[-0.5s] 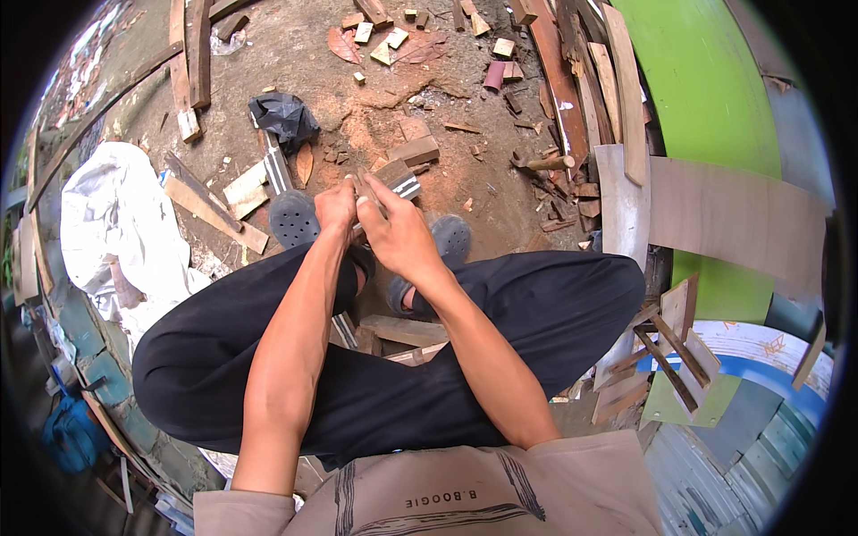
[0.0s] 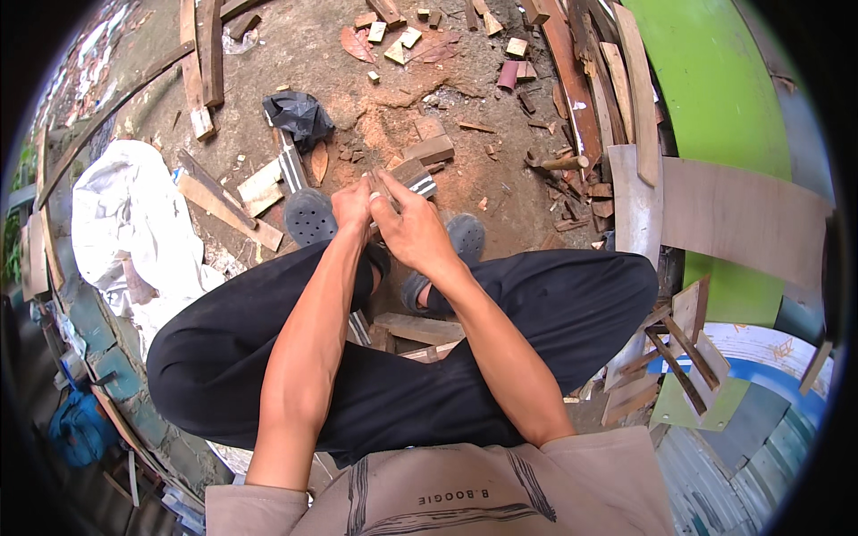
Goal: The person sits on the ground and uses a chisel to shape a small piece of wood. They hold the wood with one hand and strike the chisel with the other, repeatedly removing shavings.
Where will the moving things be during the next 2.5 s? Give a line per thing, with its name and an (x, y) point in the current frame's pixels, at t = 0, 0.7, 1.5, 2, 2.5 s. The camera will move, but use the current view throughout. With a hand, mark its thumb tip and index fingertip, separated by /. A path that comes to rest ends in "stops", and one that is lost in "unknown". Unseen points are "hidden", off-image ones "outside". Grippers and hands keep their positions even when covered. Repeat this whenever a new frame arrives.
hand saw with wooden handle: (379, 188) (417, 237) (383, 167) (381, 165) (378, 178)
left hand: (367, 178)/(371, 187) (373, 174)/(378, 186) (385, 166)/(393, 180) stops
right hand: (380, 218)/(390, 190) (439, 315)/(443, 258) (415, 212)/(414, 184) (413, 208)/(413, 186) (415, 226)/(414, 195)

